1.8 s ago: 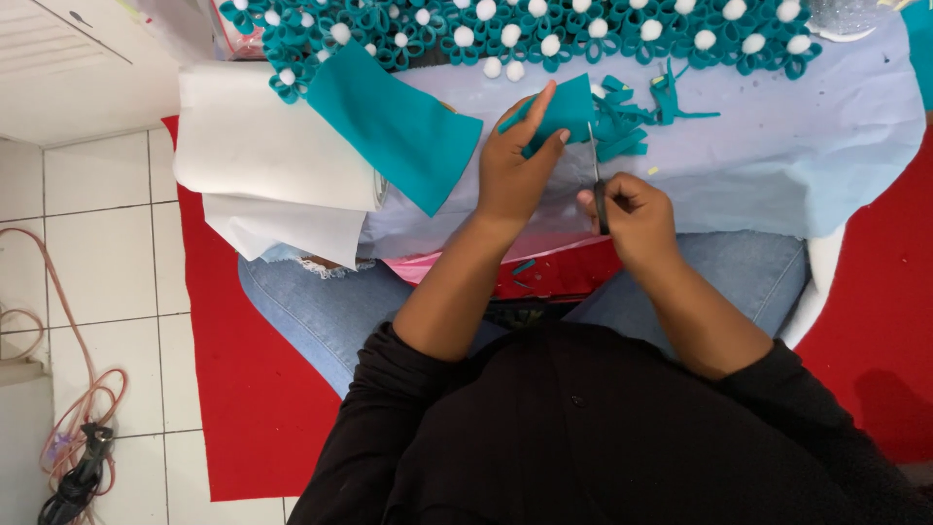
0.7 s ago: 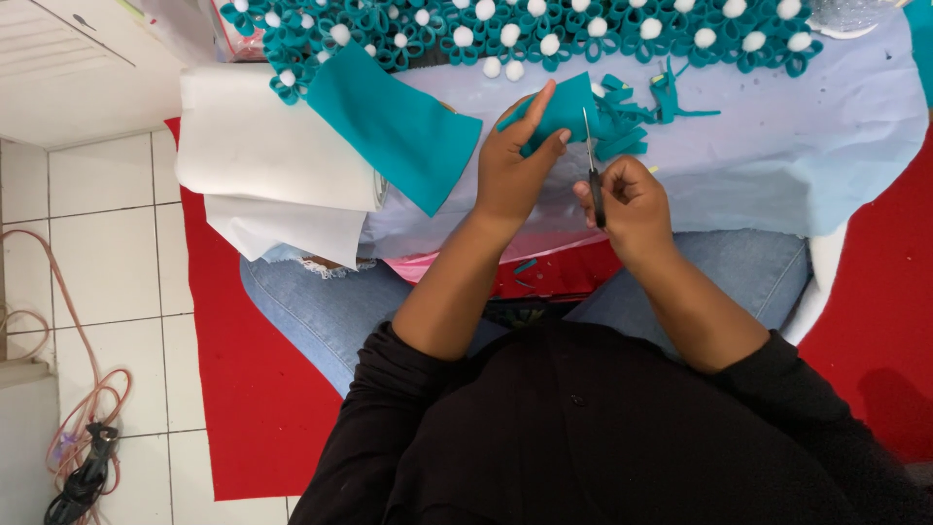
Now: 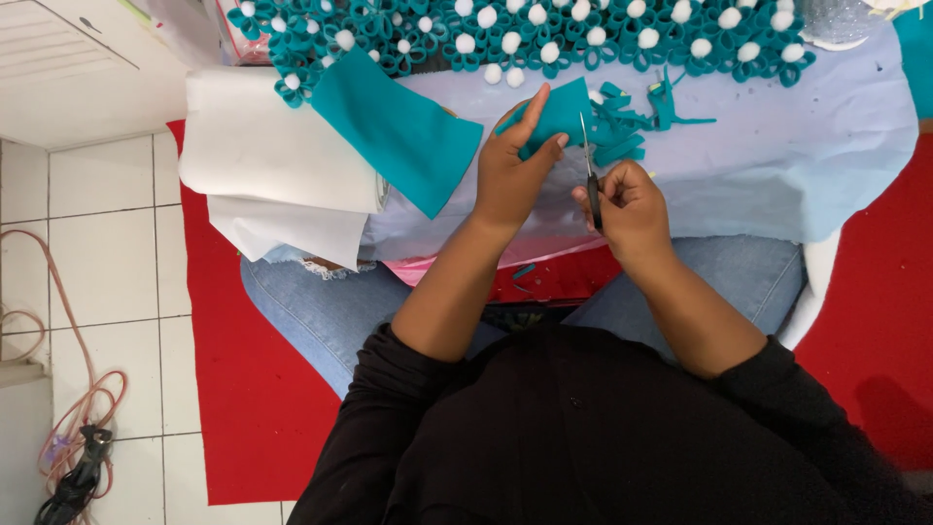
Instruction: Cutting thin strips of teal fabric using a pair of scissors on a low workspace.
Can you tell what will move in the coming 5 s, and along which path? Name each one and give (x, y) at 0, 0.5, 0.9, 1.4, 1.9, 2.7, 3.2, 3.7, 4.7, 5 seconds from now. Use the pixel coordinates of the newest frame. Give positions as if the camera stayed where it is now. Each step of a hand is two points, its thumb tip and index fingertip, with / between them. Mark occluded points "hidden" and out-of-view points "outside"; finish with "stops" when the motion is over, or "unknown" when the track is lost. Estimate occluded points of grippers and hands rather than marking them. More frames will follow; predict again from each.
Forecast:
black-handled scissors: (590, 174) (590, 159) (588, 160) (587, 145) (587, 146) (609, 151) (603, 181) (637, 170) (583, 187) (584, 182)
right hand: (581, 193)/(611, 197) (578, 175)/(609, 181) (580, 179)/(610, 179) (576, 157)/(606, 159) (577, 158)/(607, 160) (597, 162)/(625, 170) (620, 175)/(612, 202) (657, 163)/(640, 177) (571, 211)/(591, 175) (571, 204)/(590, 173)

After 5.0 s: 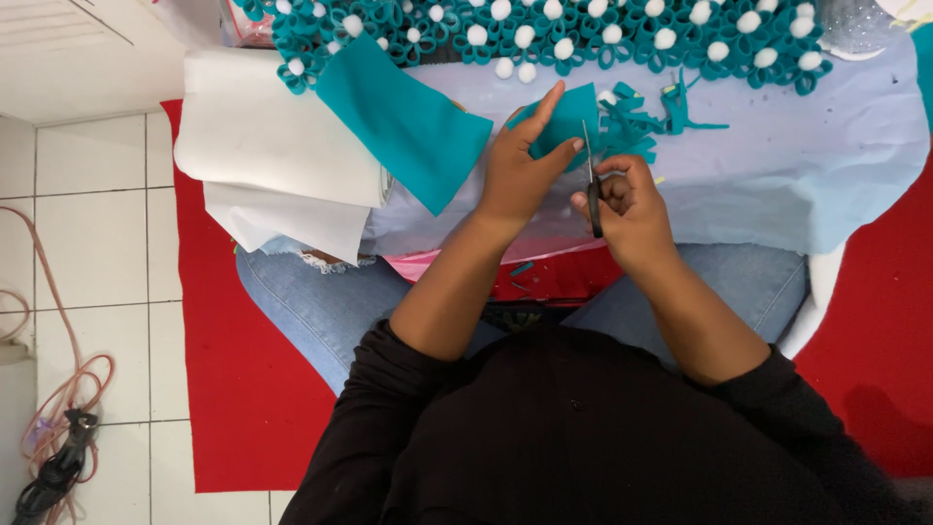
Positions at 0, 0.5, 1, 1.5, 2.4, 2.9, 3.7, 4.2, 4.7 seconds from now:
black-handled scissors: (592, 181) (589, 179) (589, 179) (589, 181) (586, 179) (588, 176) (589, 167) (591, 151) (593, 153)
right hand: (578, 203)/(599, 172) (574, 200)/(594, 171) (574, 199)/(595, 172) (575, 202)/(594, 173) (574, 197)/(592, 172) (574, 200)/(593, 172) (575, 185)/(609, 164) (579, 158)/(606, 143) (582, 163)/(612, 148)

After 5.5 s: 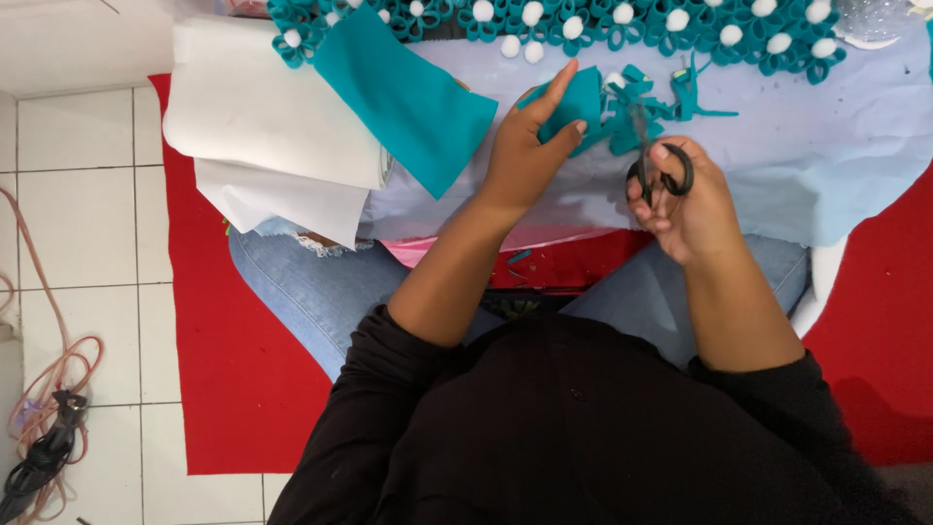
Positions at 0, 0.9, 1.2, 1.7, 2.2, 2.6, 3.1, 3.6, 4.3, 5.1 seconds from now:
black-handled scissors: (649, 150) (630, 164) (604, 175) (598, 165) (597, 163) (597, 163) (600, 150) (600, 150) (600, 137) (640, 153)
left hand: (582, 134)/(577, 61) (581, 134)/(575, 64) (583, 135)/(575, 64) (585, 136)/(577, 66) (585, 135)/(576, 63) (584, 135)/(574, 64) (587, 142)/(582, 67) (588, 140)/(582, 65) (590, 142)/(585, 66) (576, 130)/(586, 80)
right hand: (666, 148)/(661, 148) (617, 188)/(635, 142) (589, 201)/(607, 166) (583, 188)/(598, 153) (583, 187)/(597, 154) (583, 186)/(599, 153) (586, 169)/(615, 118) (586, 172)/(618, 129) (586, 153)/(614, 107) (628, 163)/(649, 117)

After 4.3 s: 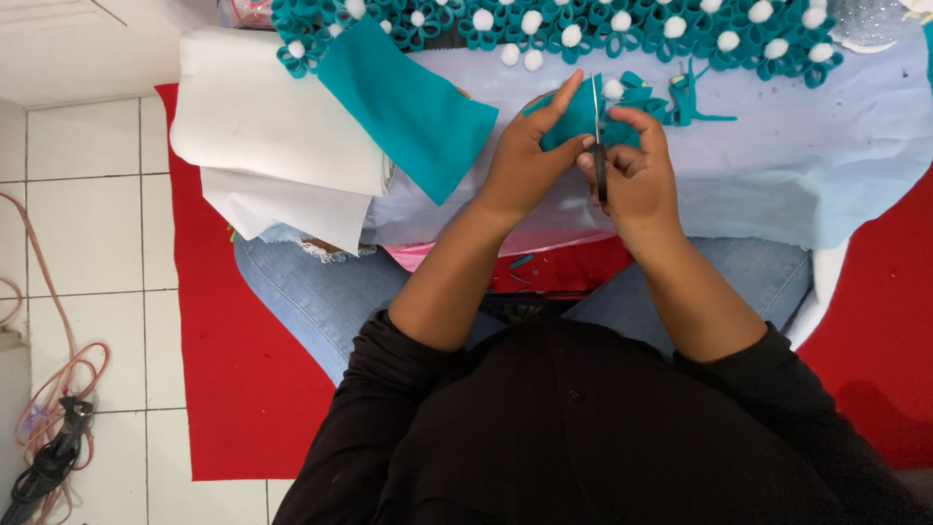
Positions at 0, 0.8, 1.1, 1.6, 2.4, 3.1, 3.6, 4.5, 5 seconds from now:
black-handled scissors: (599, 143) (639, 159) (619, 165) (630, 156) (596, 170) (596, 168) (595, 154) stops
left hand: (589, 148)/(583, 73) (575, 136)/(584, 87) (575, 136)/(580, 81) (568, 140)/(586, 91) (584, 139)/(575, 75) (583, 138)/(574, 74) (584, 141)/(575, 71) stops
right hand: (585, 159)/(613, 113) (627, 168)/(648, 122) (605, 178)/(617, 137) (632, 157)/(626, 119) (580, 192)/(592, 161) (583, 193)/(595, 160) (581, 174)/(610, 138) (586, 165)/(615, 122) (588, 170)/(618, 129)

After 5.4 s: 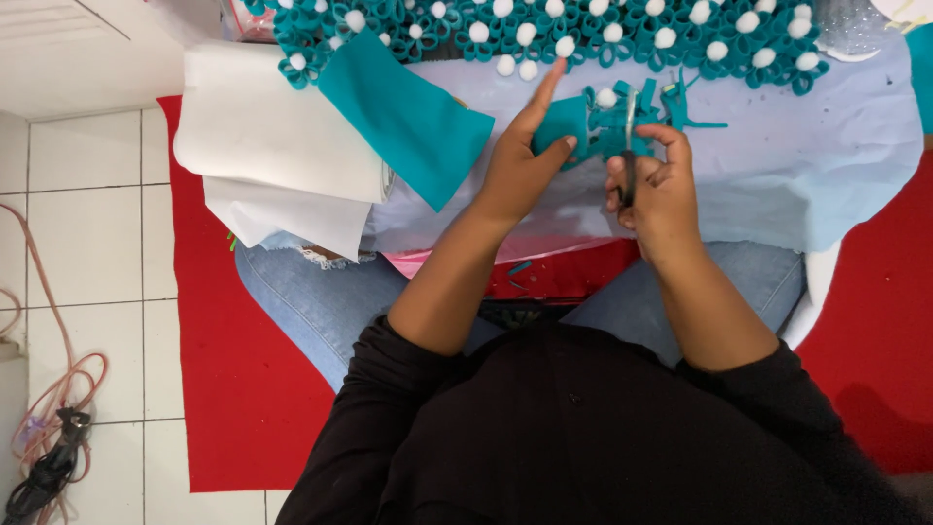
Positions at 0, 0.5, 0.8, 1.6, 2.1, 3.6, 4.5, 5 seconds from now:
black-handled scissors: (628, 152) (640, 159) (633, 169) (688, 148) (689, 145) (607, 184) stops
small folded teal fabric piece: (558, 128) (546, 128) (532, 119) (610, 156) (614, 153) (558, 128) (570, 124) (567, 124)
left hand: (568, 150)/(562, 66) (553, 140)/(504, 53) (545, 120)/(544, 105) (586, 150)/(580, 95) (609, 167)/(624, 109) (556, 124)/(568, 85) (586, 157)/(576, 85) (583, 157)/(575, 84)
right hand: (617, 158)/(642, 133) (663, 152)/(630, 152) (618, 183)/(618, 157) (649, 166)/(704, 139) (646, 165)/(709, 141) (595, 206)/(608, 166) (589, 204)/(596, 172) (589, 203)/(594, 171)

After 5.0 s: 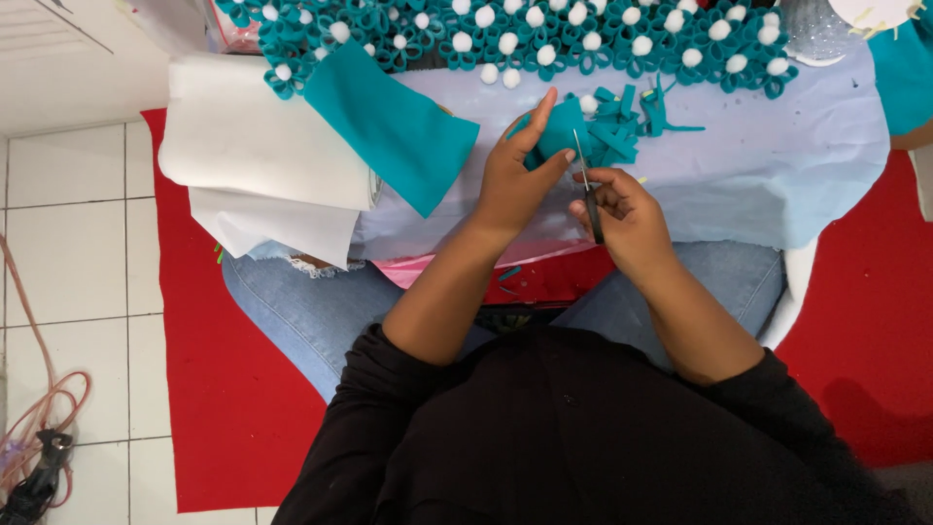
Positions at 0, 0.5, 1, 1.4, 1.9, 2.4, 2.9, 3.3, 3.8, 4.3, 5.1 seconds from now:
black-handled scissors: (588, 188) (587, 186) (586, 177) (589, 175) (589, 165) (597, 164) (617, 183) (572, 215) (633, 137) (617, 100) (648, 77)
small folded teal fabric piece: (551, 133) (551, 131) (555, 137) (557, 135) (561, 137) (560, 136) (544, 123) (534, 131) (537, 129) (537, 127) (568, 97)
left hand: (568, 164)/(557, 94) (569, 163)/(556, 94) (570, 166)/(562, 95) (574, 164)/(562, 93) (584, 161)/(564, 90) (584, 158)/(569, 90) (544, 139)/(559, 100) (549, 138)/(554, 105) (550, 134)/(554, 104) (547, 136)/(555, 107) (577, 111)/(591, 81)
right hand: (575, 208)/(579, 177) (576, 209)/(581, 175) (577, 197)/(599, 167) (580, 197)/(608, 179) (575, 178)/(604, 164) (584, 174)/(615, 164) (606, 187)/(620, 193) (559, 232)/(573, 226) (628, 142)/(640, 110) (612, 101)/(616, 81) (634, 83)/(643, 59)

